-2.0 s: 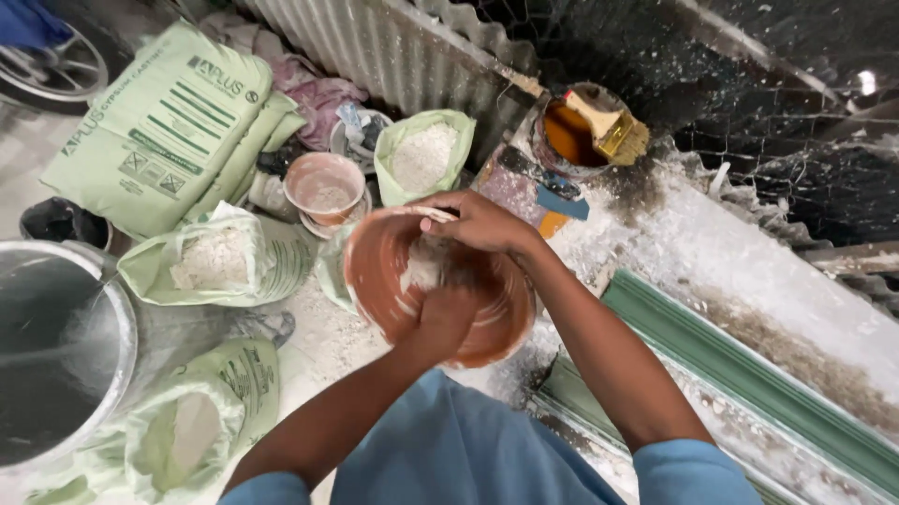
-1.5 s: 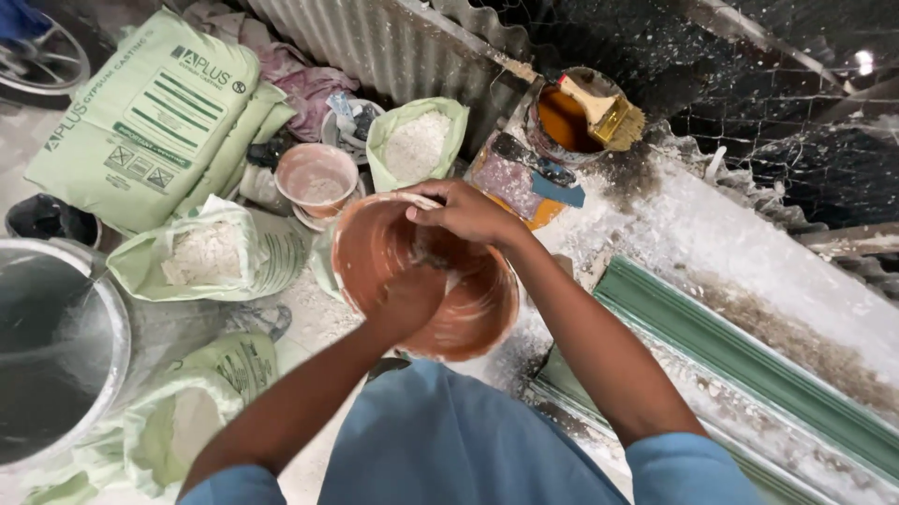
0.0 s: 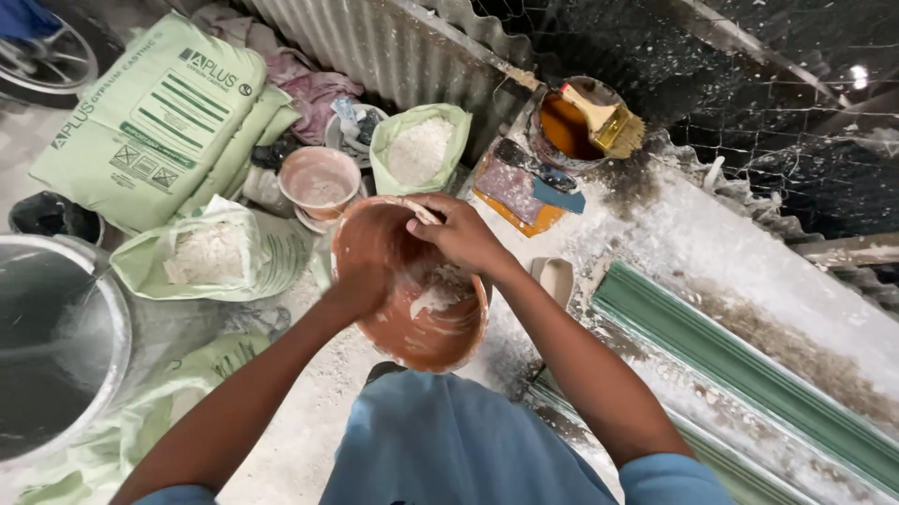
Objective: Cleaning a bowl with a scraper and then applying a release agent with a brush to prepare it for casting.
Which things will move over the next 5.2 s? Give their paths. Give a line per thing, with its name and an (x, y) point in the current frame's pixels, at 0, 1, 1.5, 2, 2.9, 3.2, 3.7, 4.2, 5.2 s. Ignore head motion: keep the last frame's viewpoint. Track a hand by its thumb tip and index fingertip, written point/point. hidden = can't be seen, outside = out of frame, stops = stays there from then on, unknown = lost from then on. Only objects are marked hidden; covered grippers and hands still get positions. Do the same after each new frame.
orange plastic bowl: (410, 283) (406, 275) (412, 275) (453, 288) (437, 256) (438, 260) (458, 257) (447, 272) (439, 285)
purple-handled scraper: hidden (346, 278) (410, 320) (432, 359) (462, 356) (493, 325) (485, 292) (503, 263) hidden
left hand: (399, 280)/(391, 288) (359, 288)/(363, 291) (399, 332)/(392, 341) (452, 333)/(454, 327) (475, 314)/(466, 324) (502, 291)/(494, 303) (504, 263)/(497, 264) (501, 262)/(487, 263) (440, 239)/(450, 227)
right hand: (409, 231)/(403, 206) (414, 226)/(406, 197) (426, 230)/(418, 200) (485, 241)/(473, 215) (469, 216)/(467, 192) (474, 221)/(468, 200) (498, 220)/(491, 203) (469, 230)/(459, 216) (434, 246)/(419, 227)

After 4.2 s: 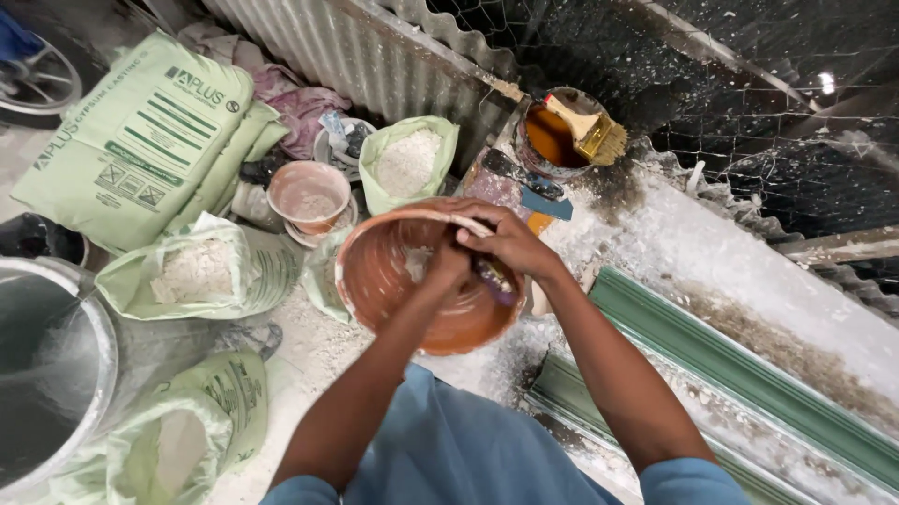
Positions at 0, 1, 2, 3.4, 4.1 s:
orange plastic bowl: (431, 279) (423, 293) (423, 268) (415, 148) (636, 207)
purple-handled scraper: (487, 271) hidden (345, 270) hidden (503, 198)
left hand: (485, 270)/(471, 271) (424, 248)/(434, 237) (402, 227)/(395, 222) (388, 235)/(379, 236) (464, 222)/(465, 199)
right hand: (451, 237)/(442, 224) (417, 253)/(402, 236) (450, 232)/(429, 203) (448, 255)/(417, 226) (688, 264)/(734, 223)

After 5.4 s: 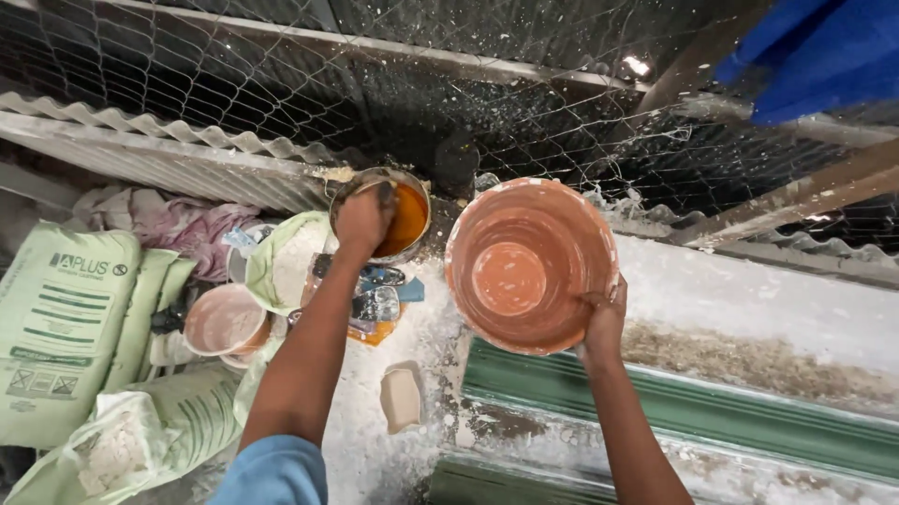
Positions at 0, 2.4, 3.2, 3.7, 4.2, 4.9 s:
orange plastic bowl: (531, 267) (350, 378) (359, 384) (326, 399) (337, 392) (328, 381)
wooden-handled paintbrush: (374, 196) (334, 412) (310, 456) (345, 390) (288, 443) (294, 441)
left hand: (392, 201)/(381, 198) (361, 370)/(360, 371) (377, 420)/(370, 415) (394, 379)/(390, 381) (346, 407)/(338, 387) (406, 381)/(403, 380)
right hand: (578, 300)/(604, 265) (410, 441)/(414, 384) (410, 451)/(432, 377) (389, 458)/(397, 383) (392, 450)/(396, 389) (397, 451)/(406, 381)

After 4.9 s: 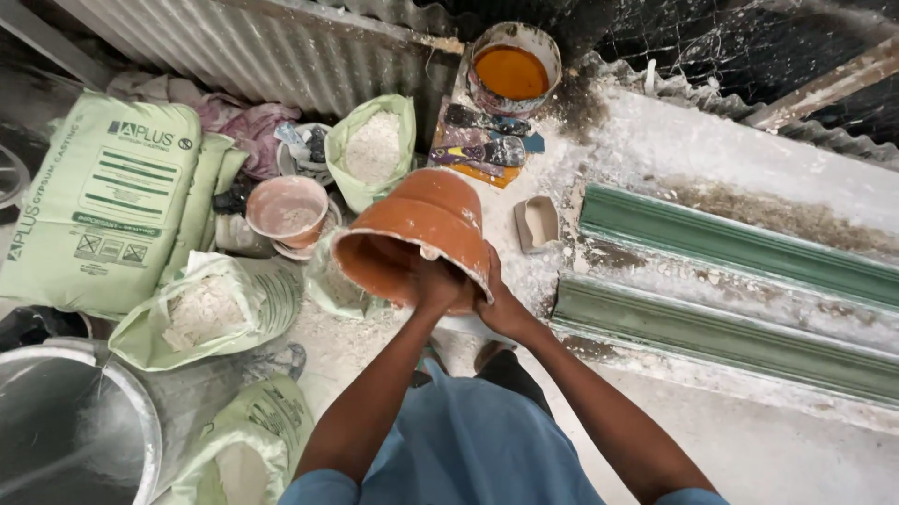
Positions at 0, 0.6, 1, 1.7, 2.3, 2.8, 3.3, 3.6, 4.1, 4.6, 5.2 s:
orange plastic bowl: (417, 238) (407, 246) (427, 256) (420, 241) (416, 253) (430, 248) (423, 257) (420, 257) (438, 257) (426, 252) (441, 287)
wooden-handled paintbrush: (388, 288) (389, 291) (426, 287) (454, 295) (382, 296) (427, 282) (389, 289) (411, 308) (426, 284) (401, 281) (426, 283)
left hand: (454, 277)/(449, 278) (388, 285)/(387, 278) (430, 288)/(426, 277) (461, 304)/(454, 296) (394, 298)/(393, 276) (418, 276)/(416, 274) (396, 286)/(386, 288) (416, 310)/(412, 287) (434, 288)/(425, 291) (418, 286)/(421, 279) (472, 282)/(459, 271)
right hand: (481, 303)/(492, 240) (459, 301)/(481, 253) (486, 305)/(487, 233) (478, 309)/(495, 247) (460, 302)/(469, 266) (489, 301)/(487, 229) (485, 314)/(490, 248) (483, 315)/(491, 251) (500, 307)/(501, 237) (481, 310)/(491, 245) (491, 266)/(493, 229)

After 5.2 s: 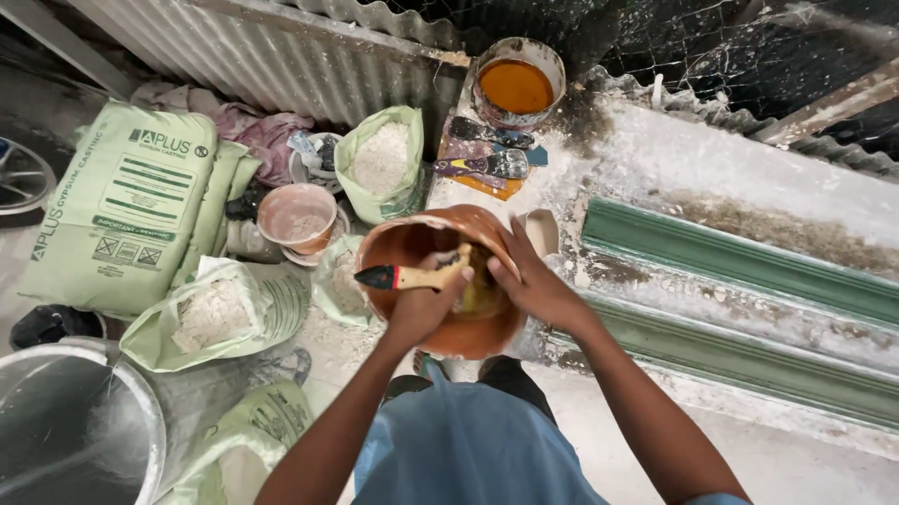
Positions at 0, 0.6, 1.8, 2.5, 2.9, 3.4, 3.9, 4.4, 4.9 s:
orange plastic bowl: (441, 281) (435, 283) (444, 266) (440, 264) (440, 252) (607, 189) (631, 256) (633, 241) (627, 281)
wooden-handled paintbrush: (428, 278) (440, 296) (470, 271) (455, 247) (313, 166) (370, 133) (479, 107) (492, 85) (492, 85)
small beige container: (541, 231) (541, 231) (541, 231) (541, 231) (541, 231) (541, 231) (541, 231) (541, 231) (486, 171)
left hand: (472, 277)/(461, 268) (430, 290)/(428, 279) (458, 285)/(455, 288) (482, 261)/(473, 255) (355, 159)/(323, 150) (378, 124)/(378, 125) (477, 110)/(480, 119) (487, 253)/(461, 235) (456, 203)/(444, 200)
right hand: (488, 261)/(492, 228) (435, 241)/(417, 228) (463, 210)/(447, 200) (498, 220)/(479, 206) (494, 238)/(512, 216) (649, 243)/(657, 231) (660, 309)/(659, 296) (663, 293)/(673, 276) (662, 340)/(667, 324)

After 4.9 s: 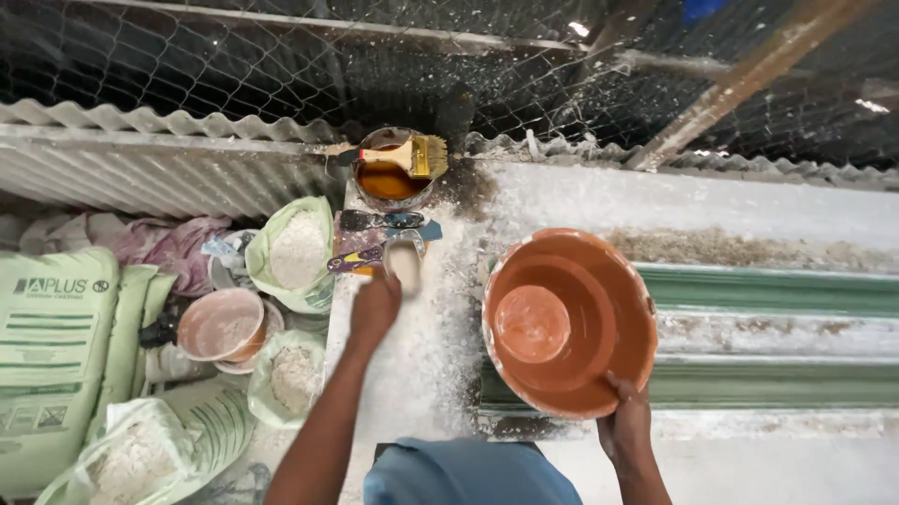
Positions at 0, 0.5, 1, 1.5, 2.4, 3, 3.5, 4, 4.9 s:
orange plastic bowl: (569, 323) (606, 455) outside outside outside outside outside outside hidden
small beige container: (403, 267) (431, 265) hidden hidden hidden hidden hidden hidden hidden
left hand: (393, 278)/(381, 275) (367, 270)/(357, 271) (651, 477)/(650, 462) outside outside outside outside outside outside
right hand: (613, 376)/(615, 355) outside/(665, 504) outside outside outside outside outside unknown

